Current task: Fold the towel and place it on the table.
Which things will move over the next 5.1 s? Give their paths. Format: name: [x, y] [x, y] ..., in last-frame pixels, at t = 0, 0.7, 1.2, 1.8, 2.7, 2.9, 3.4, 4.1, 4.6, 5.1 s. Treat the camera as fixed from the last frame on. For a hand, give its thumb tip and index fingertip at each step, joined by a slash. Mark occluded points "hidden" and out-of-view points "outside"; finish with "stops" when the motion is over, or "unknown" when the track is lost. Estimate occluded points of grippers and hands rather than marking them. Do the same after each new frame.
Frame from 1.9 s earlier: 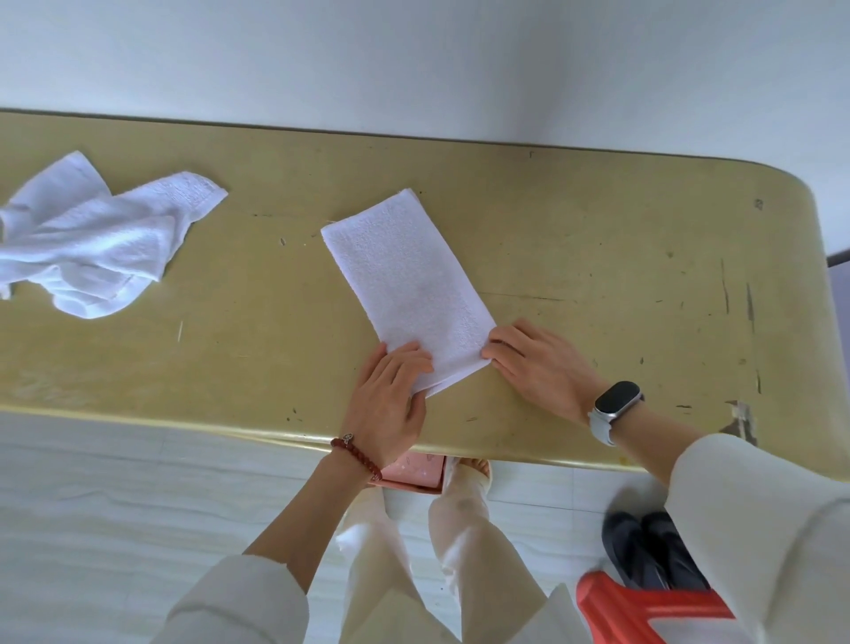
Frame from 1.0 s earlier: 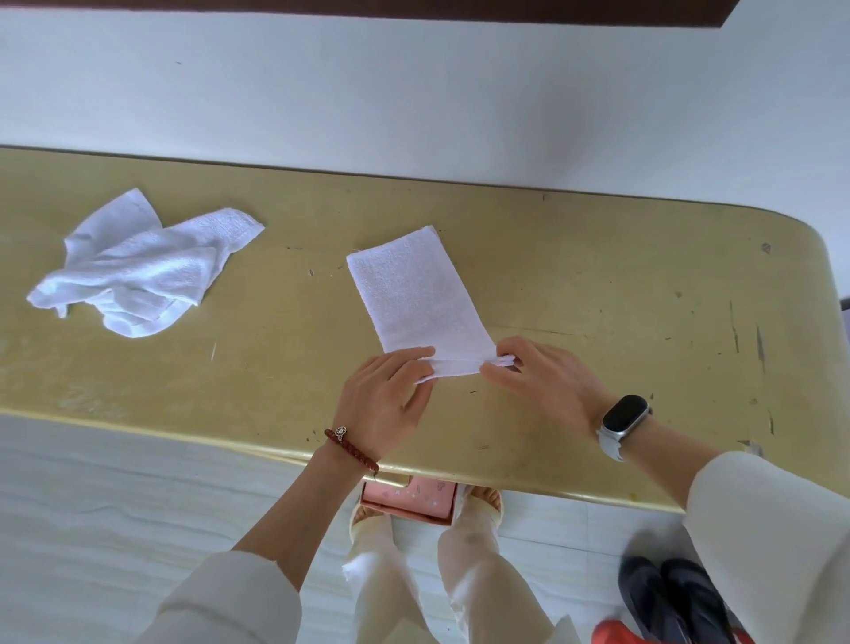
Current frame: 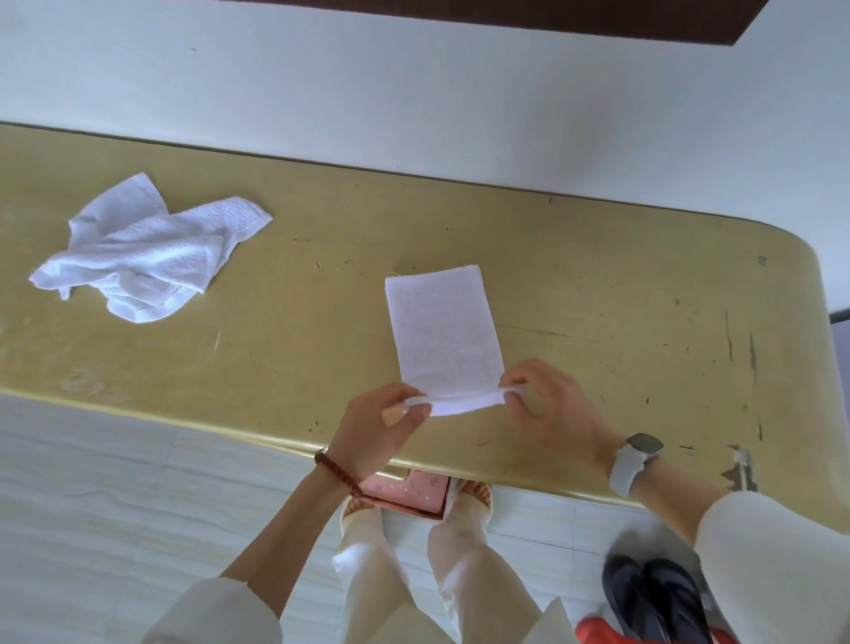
white hand towel: [445, 339] [440, 319] [438, 319] [433, 317] [437, 317] [433, 312] [258, 324] hidden hidden hidden
left hand: [435, 404]/[431, 403] [388, 270]/[392, 292] [388, 267]/[378, 290] [414, 311]/[398, 286] [391, 308]/[389, 315] [394, 309]/[395, 317] [185, 349]/[167, 333] unknown
right hand: [507, 390]/[502, 392] [471, 263]/[464, 265] [469, 261]/[469, 265] [446, 307]/[448, 284] [483, 298]/[485, 307] [469, 288]/[473, 292] [299, 279]/[290, 270] unknown

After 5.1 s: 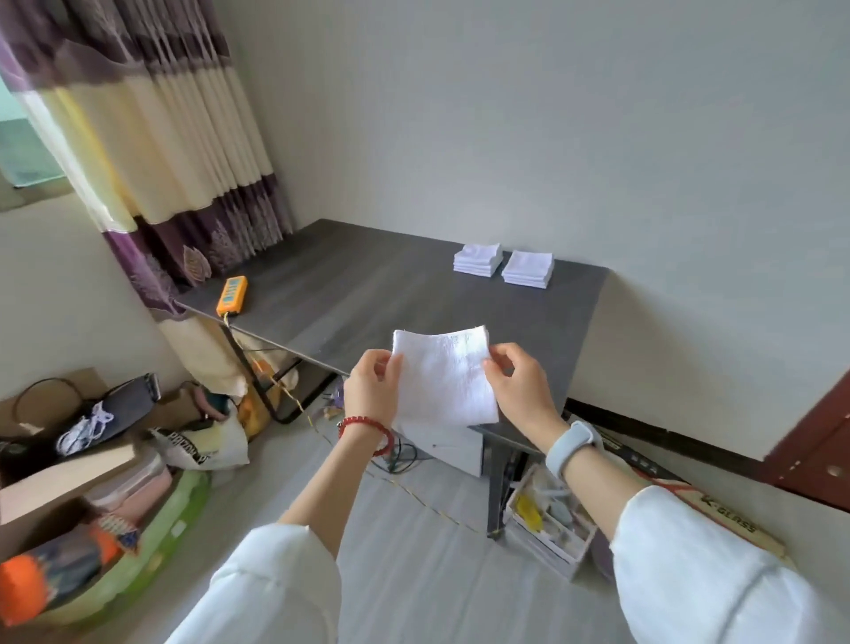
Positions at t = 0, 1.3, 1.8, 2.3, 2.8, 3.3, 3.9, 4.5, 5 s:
white hand towel: [444, 377] [477, 260] [479, 262] [474, 246] [474, 246] hidden hidden hidden hidden
left hand: [394, 353]/[396, 356] [460, 246]/[459, 250] [471, 247]/[471, 244] [469, 228]/[472, 224] [611, 263]/[623, 267] unknown
right hand: [486, 358]/[482, 353] [495, 249]/[498, 252] [484, 258]/[496, 258] [497, 232]/[498, 233] [662, 297]/[662, 299] unknown

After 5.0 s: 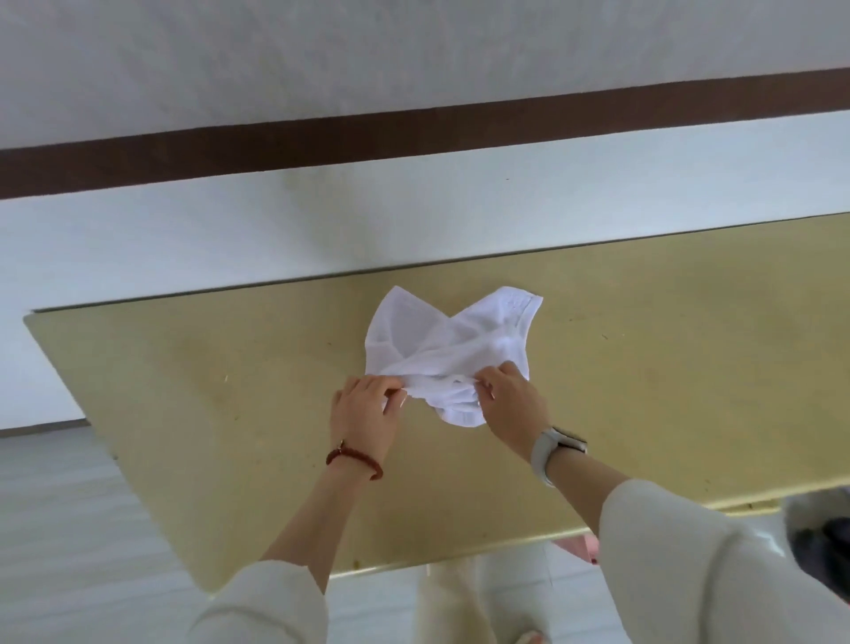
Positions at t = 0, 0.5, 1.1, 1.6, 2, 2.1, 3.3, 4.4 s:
white hand towel with small logo: [458, 348] [602, 250] outside [779, 375] [760, 397] [762, 391] [711, 380] [715, 381]
left hand: [395, 391]/[398, 389] [534, 208]/[525, 220] outside [698, 408]/[701, 408] [687, 374]/[684, 373] [696, 346]/[696, 347] [703, 321]/[689, 324] [716, 358]/[697, 339]
right hand: [482, 379]/[479, 377] [694, 183]/[681, 191] outside outside outside outside [762, 341]/[745, 345] [742, 375]/[737, 350]

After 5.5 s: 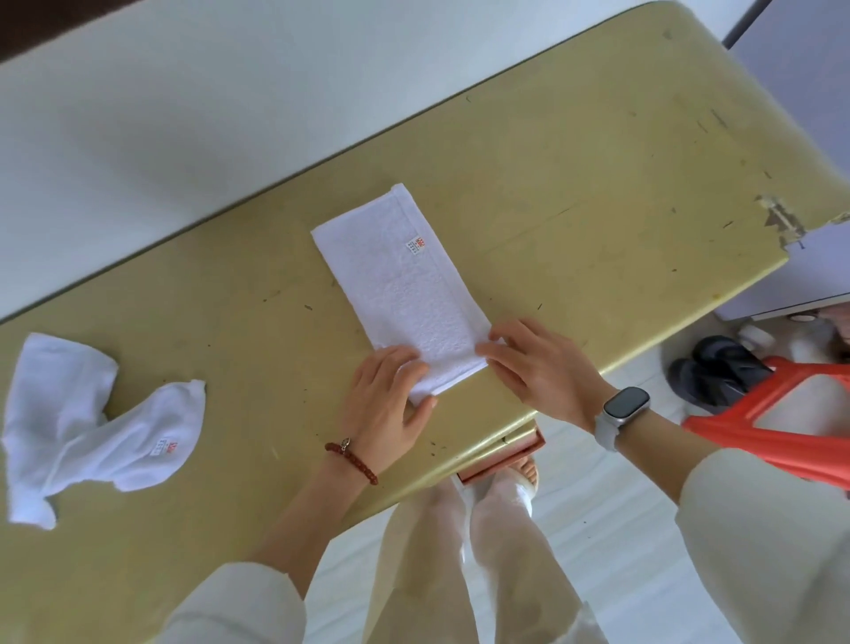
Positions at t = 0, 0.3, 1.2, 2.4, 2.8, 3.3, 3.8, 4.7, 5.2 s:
white hand towel with small logo: [404, 289] [403, 289] [409, 308] [398, 288] [390, 289] [388, 291] [393, 294] [383, 246] [205, 619]
left hand: [431, 390]/[425, 369] [426, 387]/[417, 389] [361, 296]/[373, 296] [340, 246]/[331, 246] [339, 292]/[338, 276] [337, 309]/[341, 289] [376, 300]/[348, 261] [342, 270]/[339, 275] outside
right hand: [493, 353]/[483, 349] [496, 352]/[482, 346] [452, 283]/[454, 295] [432, 225]/[444, 214] [391, 287]/[386, 257] [391, 281]/[388, 256] [412, 278]/[408, 254] [432, 222]/[434, 209] [280, 519]/[243, 528]

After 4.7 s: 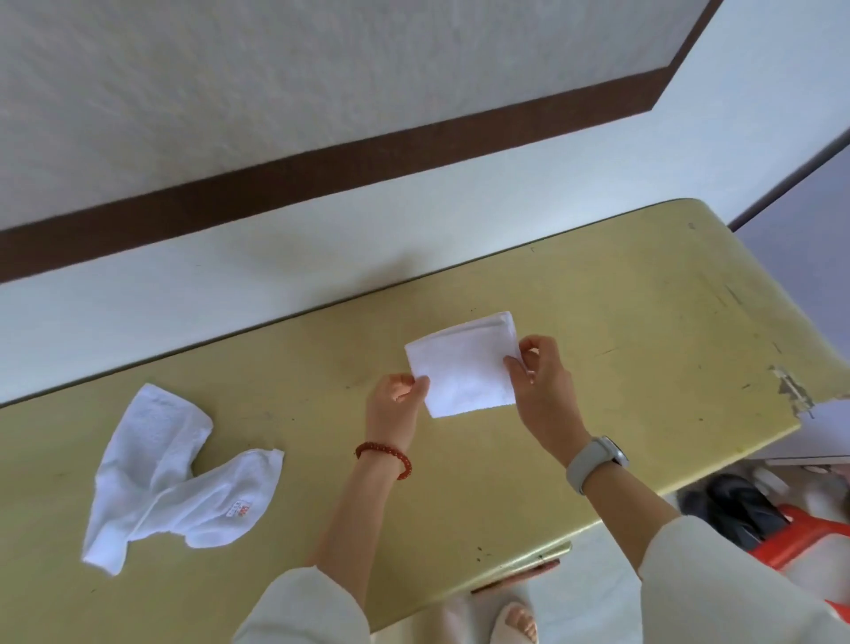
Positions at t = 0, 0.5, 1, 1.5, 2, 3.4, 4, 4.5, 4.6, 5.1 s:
white hand towel with small logo: [465, 365] outside hidden hidden hidden hidden hidden hidden hidden hidden
left hand: [426, 378]/[422, 381] outside unknown
right hand: [510, 355]/[512, 345] [461, 606]/[445, 609] unknown

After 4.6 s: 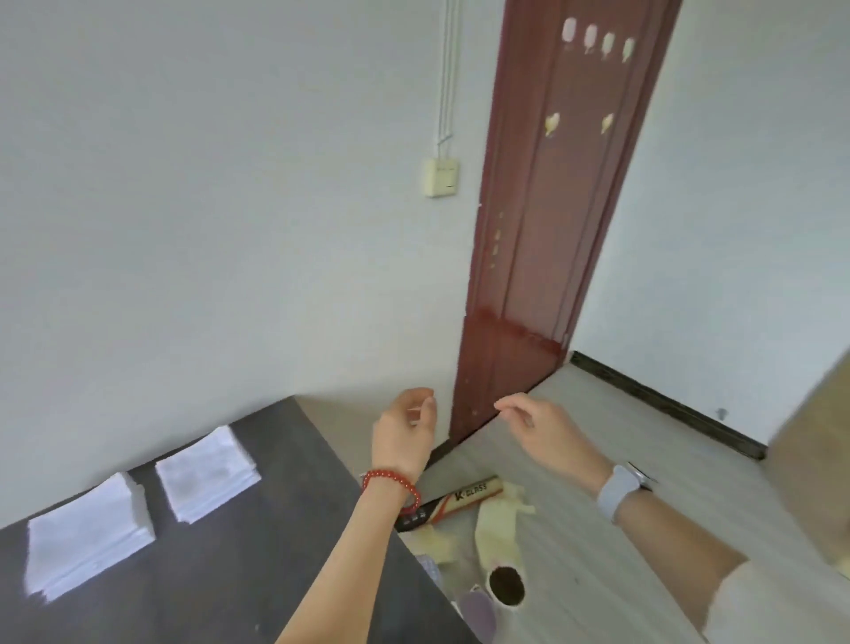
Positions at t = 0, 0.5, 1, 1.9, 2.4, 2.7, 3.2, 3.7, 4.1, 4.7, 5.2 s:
left hand: [428, 396]/[434, 393] outside outside outside outside outside outside outside outside outside outside
right hand: [505, 412]/[491, 408] outside outside outside outside outside outside outside outside outside outside

